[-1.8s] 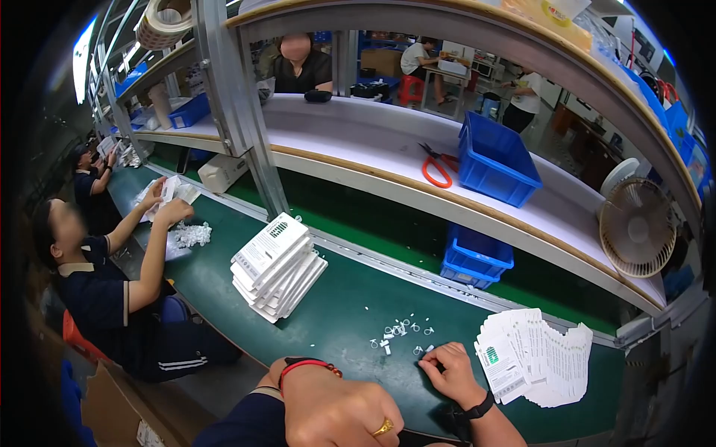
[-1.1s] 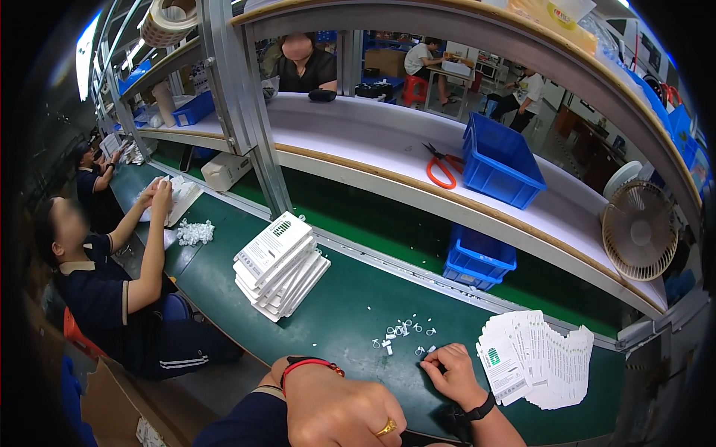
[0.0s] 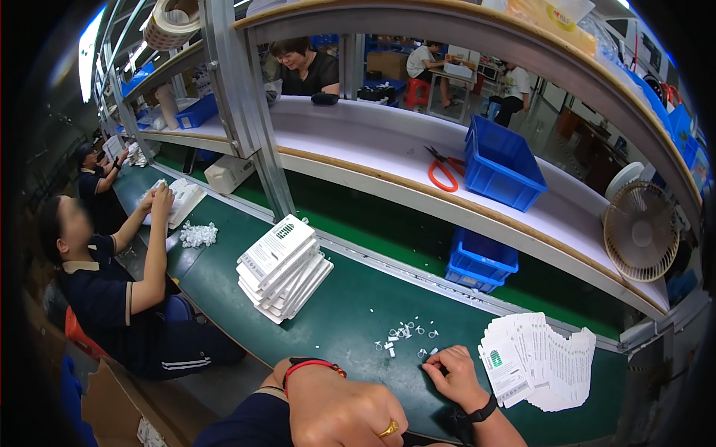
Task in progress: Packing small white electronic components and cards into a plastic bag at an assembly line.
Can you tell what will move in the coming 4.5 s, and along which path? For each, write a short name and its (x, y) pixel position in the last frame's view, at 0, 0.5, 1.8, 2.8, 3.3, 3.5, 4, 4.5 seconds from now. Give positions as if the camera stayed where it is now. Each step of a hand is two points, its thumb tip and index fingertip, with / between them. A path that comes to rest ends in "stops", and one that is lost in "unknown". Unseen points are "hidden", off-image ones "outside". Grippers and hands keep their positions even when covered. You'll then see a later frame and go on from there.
left hand: outside outside outside outside/(257, 432) outside/(292, 439) outside/(289, 440) outside outside
right hand: (425, 367)/(432, 368) (429, 368)/(436, 367) (438, 366)/(442, 366) (437, 363)/(442, 361) (429, 364)/(435, 364) (431, 363)/(437, 364) (433, 355)/(434, 359) (433, 362)/(437, 365)

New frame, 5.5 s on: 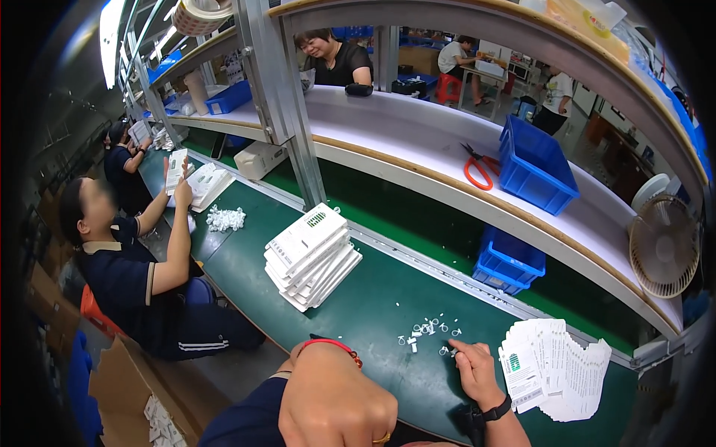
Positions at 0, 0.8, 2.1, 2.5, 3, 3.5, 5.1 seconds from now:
left hand: outside outside/(323, 439) unknown
right hand: (457, 356)/(450, 350) (450, 358)/(450, 355) (450, 365)/(451, 360) (452, 365)/(452, 361) (452, 365)/(453, 360) (451, 365)/(452, 361) (446, 368)/(459, 373)

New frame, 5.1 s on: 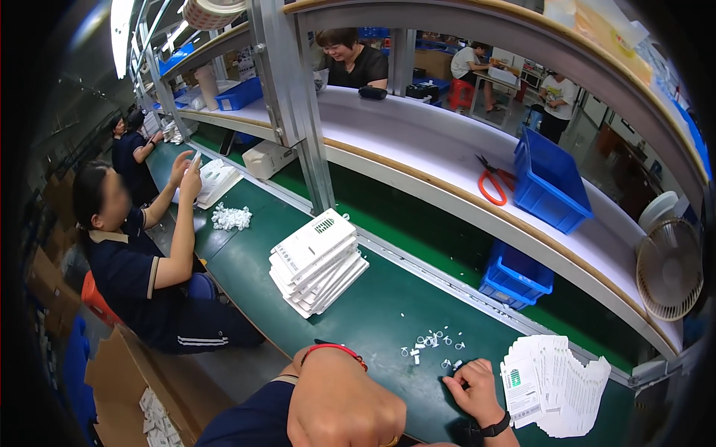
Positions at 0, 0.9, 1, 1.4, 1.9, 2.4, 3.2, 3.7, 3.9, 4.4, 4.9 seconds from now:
left hand: outside/(330, 424) outside outside outside outside outside outside outside outside outside outside

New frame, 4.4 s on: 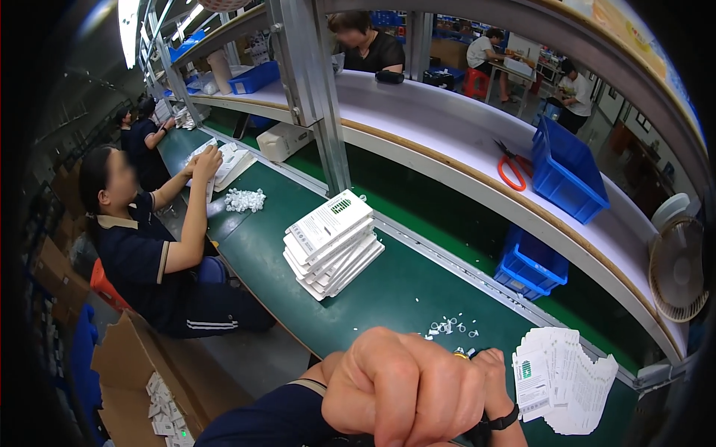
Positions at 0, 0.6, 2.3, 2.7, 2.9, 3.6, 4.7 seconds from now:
left hand: (422, 435)/outside (411, 441)/outside outside outside outside outside outside

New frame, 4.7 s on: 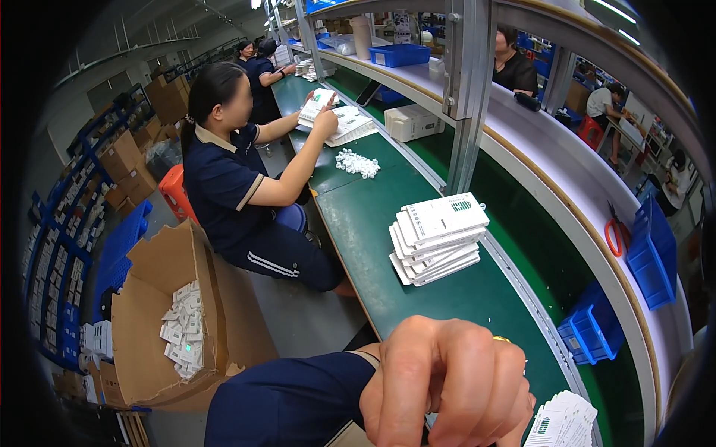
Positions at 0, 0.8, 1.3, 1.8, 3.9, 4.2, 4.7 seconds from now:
left hand: outside outside outside outside (358, 274)/(373, 263) (406, 333)/(425, 327) (459, 364)/(481, 353)
right hand: (497, 400)/(505, 412) (497, 400)/(504, 412) (492, 402)/(500, 412) (490, 399)/(500, 412) (534, 392)/(562, 389) stops

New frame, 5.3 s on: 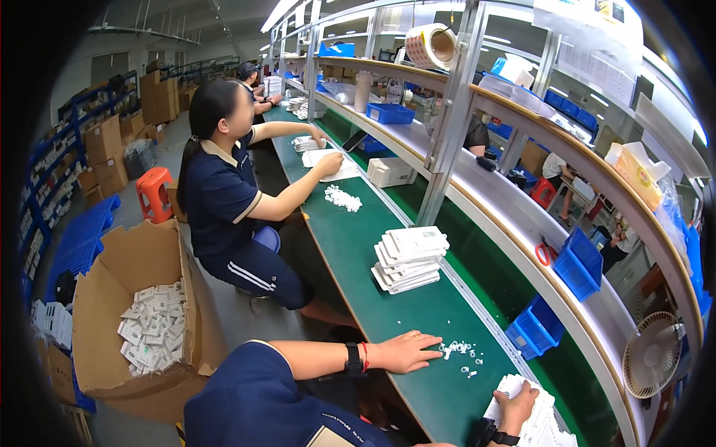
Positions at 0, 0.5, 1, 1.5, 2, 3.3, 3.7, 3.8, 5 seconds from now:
clear plastic bag of small white parts: hidden hidden hidden hidden hidden (305, 150) (285, 164) (281, 161) (557, 338)
left hand: (425, 365)/(439, 355) (418, 352)/(420, 347) (304, 155)/(299, 135) (295, 152)/(296, 125) (336, 232)/(327, 212) (306, 157)/(264, 139) (280, 164)/(275, 165) (271, 155)/(267, 160) (488, 284)/(498, 279)
right hand: (494, 399)/(527, 385) (500, 401)/(521, 393) (492, 402)/(516, 394) (486, 398)/(518, 384) (455, 396)/(480, 376) (461, 397)/(481, 377) (462, 395)/(483, 375) (461, 394)/(483, 373) (550, 411)/(548, 404)

